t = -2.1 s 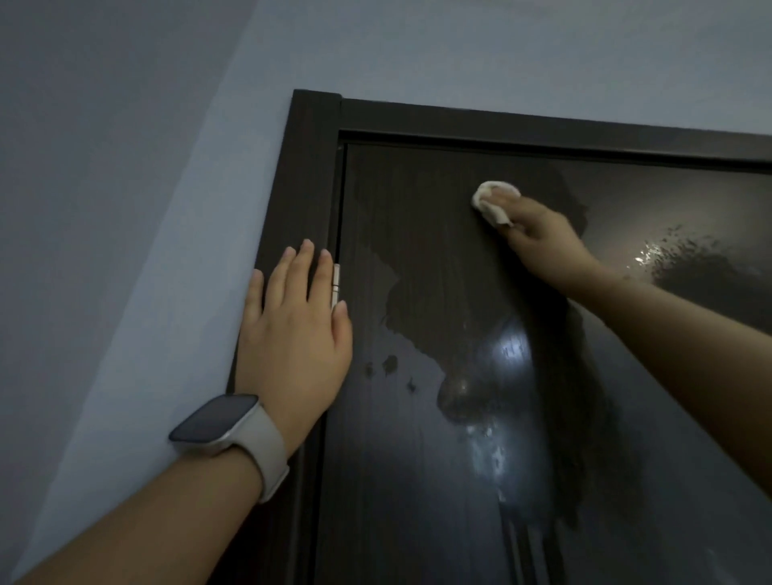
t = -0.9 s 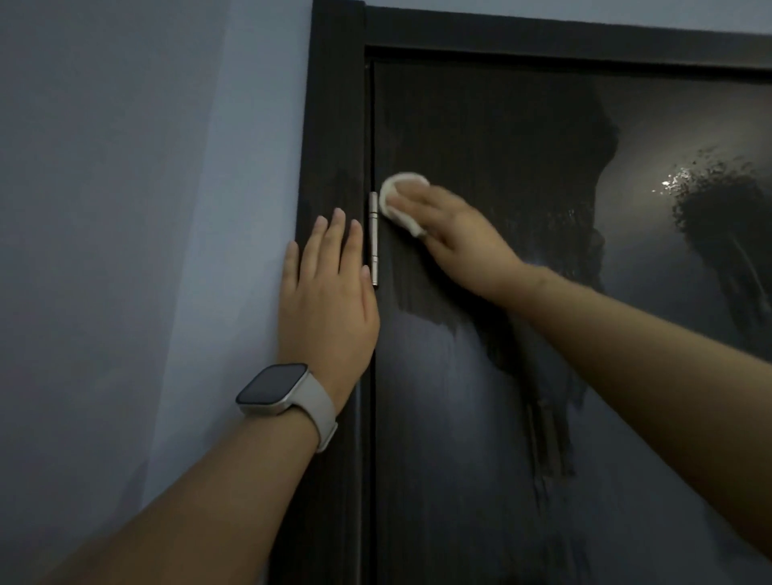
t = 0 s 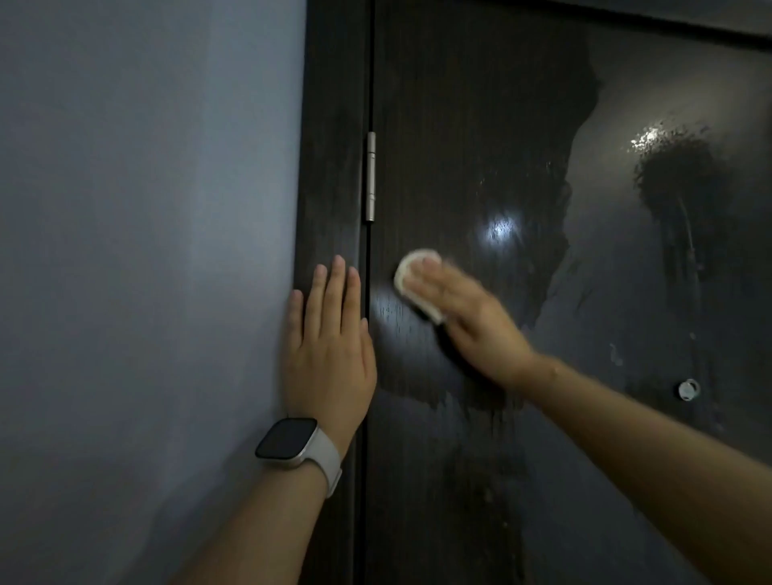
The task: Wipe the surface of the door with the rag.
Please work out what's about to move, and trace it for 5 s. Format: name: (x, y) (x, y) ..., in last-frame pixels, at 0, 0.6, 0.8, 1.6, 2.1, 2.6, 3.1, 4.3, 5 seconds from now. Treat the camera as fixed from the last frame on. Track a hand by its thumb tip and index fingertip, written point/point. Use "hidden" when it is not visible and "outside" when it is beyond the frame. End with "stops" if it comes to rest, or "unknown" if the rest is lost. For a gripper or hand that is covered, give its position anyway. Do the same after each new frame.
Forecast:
white rag: (419, 282) (501, 319) (530, 253) (564, 389) (535, 405) (505, 425) (459, 500) (390, 429) outside
left hand: (359, 320)/(345, 270) (360, 322)/(342, 269) (382, 354)/(384, 301) (396, 369)/(388, 319) (426, 490)/(404, 419) (402, 490)/(377, 432) (359, 492)/(344, 440) (351, 518)/(329, 462) outside/(325, 570)
right hand: (445, 309)/(410, 280) (519, 349)/(491, 318) (541, 285)/(525, 244) (575, 427)/(553, 382) (522, 432)/(522, 403) (511, 455)/(495, 432) (470, 530)/(446, 505) (403, 460)/(384, 434) outside

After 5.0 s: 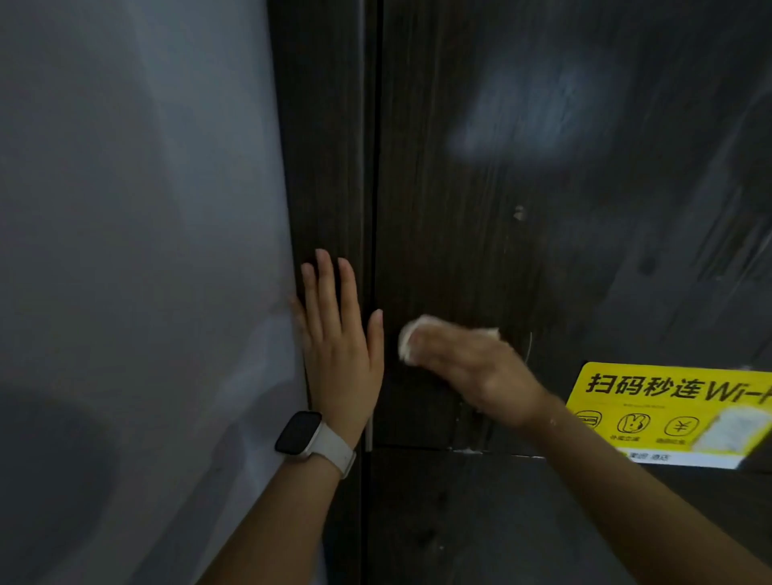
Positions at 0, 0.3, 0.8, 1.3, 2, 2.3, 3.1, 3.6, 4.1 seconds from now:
white rag: (425, 339) (476, 279) (559, 285) (539, 347) (531, 381) (535, 344) (533, 357) (563, 375) (551, 382)
left hand: (379, 308)/(336, 258) (420, 311)/(365, 264) (463, 333)/(423, 266) (462, 337)/(422, 270) (462, 336)/(420, 271) (457, 345)/(426, 282) (457, 350)/(431, 288) (460, 350)/(433, 288) (452, 350)/(430, 289)
right hand: (433, 359)/(412, 344) (478, 307)/(463, 286) (555, 297)/(560, 276) (533, 350)/(539, 335) (528, 374)/(528, 379) (542, 338)/(543, 344) (538, 350)/(538, 352) (569, 369)/(568, 374) (557, 375)/(557, 379)

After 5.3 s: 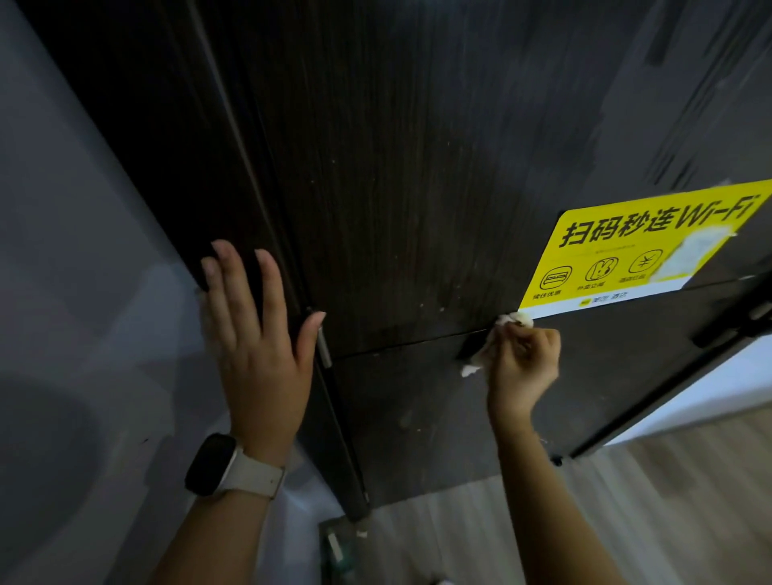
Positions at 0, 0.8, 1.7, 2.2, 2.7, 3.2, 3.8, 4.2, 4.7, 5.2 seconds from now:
white rag: (499, 337) (504, 323) (383, 322) (383, 303) (333, 286) (417, 229) (467, 311) (500, 317) (617, 207) (647, 194)
left hand: (316, 304)/(249, 249) (316, 306)/(251, 252) (316, 306)/(258, 251) (308, 307)/(253, 253) (300, 316)/(252, 254) (307, 314)/(254, 252) (383, 317)/(364, 242) (494, 239)/(494, 156) (596, 210)/(567, 102) (587, 210)/(582, 97)
right hand: (503, 332)/(504, 335) (519, 302)/(525, 302) (378, 335)/(369, 315) (383, 300)/(394, 289) (338, 281)/(336, 272) (426, 211)/(431, 220) (471, 292)/(472, 297) (504, 307)/(499, 310) (624, 202)/(627, 188) (647, 197)/(650, 187)

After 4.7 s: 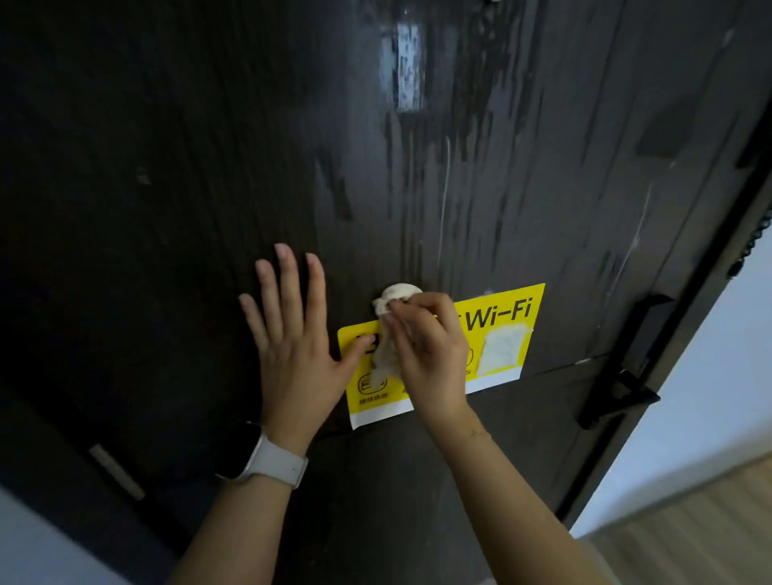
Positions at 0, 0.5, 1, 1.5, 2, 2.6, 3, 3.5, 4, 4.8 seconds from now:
white rag: (392, 320) (418, 307) (512, 257) (483, 243) (443, 258) (444, 274) (448, 227) (449, 182) (438, 195) (329, 258)
left hand: (370, 324)/(300, 248) (370, 323)/(303, 245) (374, 324)/(306, 246) (369, 324)/(308, 251) (367, 325)/(310, 253) (366, 323)/(310, 254) (367, 324)/(309, 252) (352, 331)/(311, 260) (304, 294)/(252, 210) (308, 313)/(236, 208)
right hand: (397, 315)/(396, 303) (420, 309)/(419, 301) (510, 261)/(512, 252) (487, 241)/(485, 237) (448, 252)/(450, 255) (448, 261)/(447, 267) (454, 222)/(451, 231) (447, 140)/(479, 106) (449, 144)/(452, 147) (334, 257)/(326, 256)

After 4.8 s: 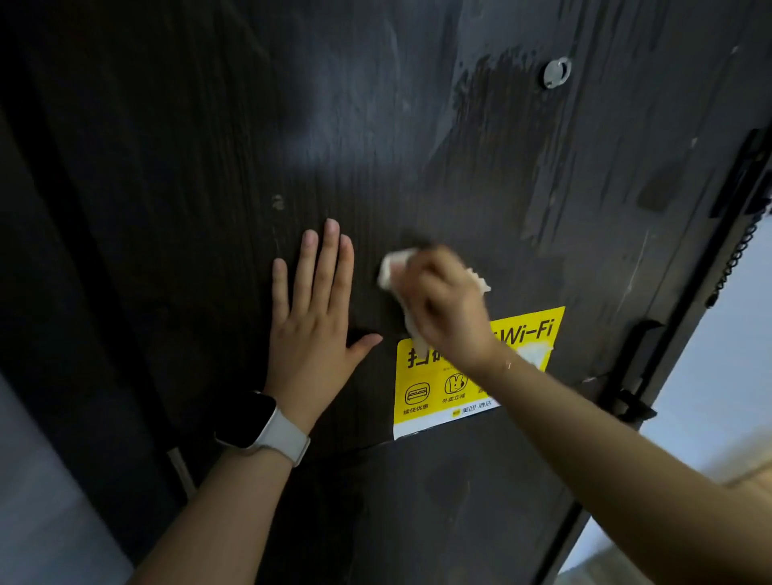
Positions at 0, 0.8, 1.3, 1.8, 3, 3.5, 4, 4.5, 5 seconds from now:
white rag: (404, 277) (487, 256) (537, 242) (600, 115) (526, 127) (571, 97) (552, 47) (489, 141) (442, 203)
left hand: (374, 326)/(337, 232) (368, 324)/(345, 236) (495, 203)/(486, 124) (502, 205)/(486, 125) (453, 79)/outside (456, 76)/outside (447, 70)/outside (424, 79)/outside (397, 28)/outside
right hand: (407, 276)/(404, 276) (492, 231)/(494, 238) (543, 232)/(534, 225) (619, 70)/(610, 76) (542, 73)/(536, 75) (592, 38)/(587, 38) outside (493, 144)/(482, 144) (449, 208)/(430, 193)

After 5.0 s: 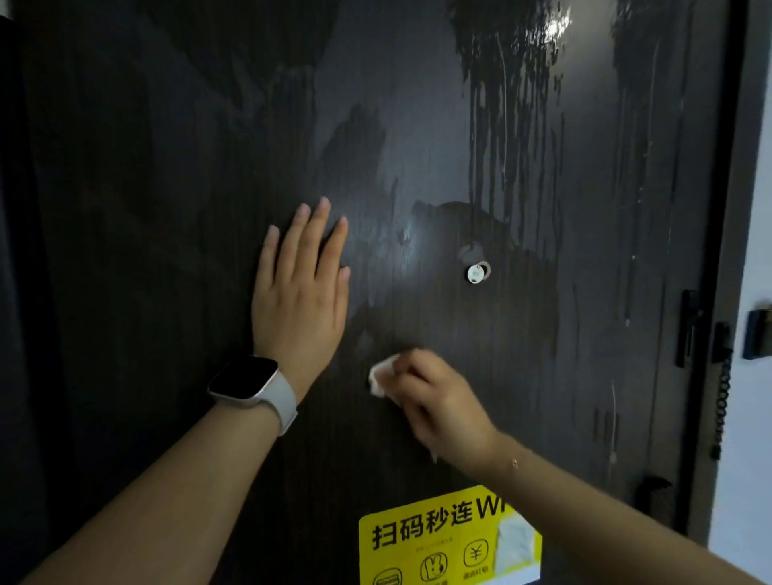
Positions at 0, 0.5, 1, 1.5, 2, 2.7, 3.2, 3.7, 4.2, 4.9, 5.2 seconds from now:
white rag: (390, 380) (383, 281) (477, 279) (483, 281) (451, 243) (493, 192) (511, 234) (515, 201) (510, 136) (506, 199) (504, 108)
left hand: (338, 260)/(331, 214) (342, 265)/(333, 215) (344, 266)/(333, 216) (343, 266)/(334, 216) (342, 266)/(333, 216) (341, 269)/(333, 217) (357, 255)/(346, 209) (431, 129)/(417, 78) (432, 131)/(416, 79) (432, 129)/(416, 79) (425, 131)/(418, 77)
right hand: (397, 384)/(378, 372) (385, 282)/(380, 286) (473, 244)/(469, 248) (488, 239)/(488, 243) (451, 209)/(446, 199) (501, 156)/(497, 162) (516, 192)/(519, 204) (517, 154)/(522, 173) (514, 73)/(522, 95) (502, 163)/(504, 175) (505, 48)/(503, 61)

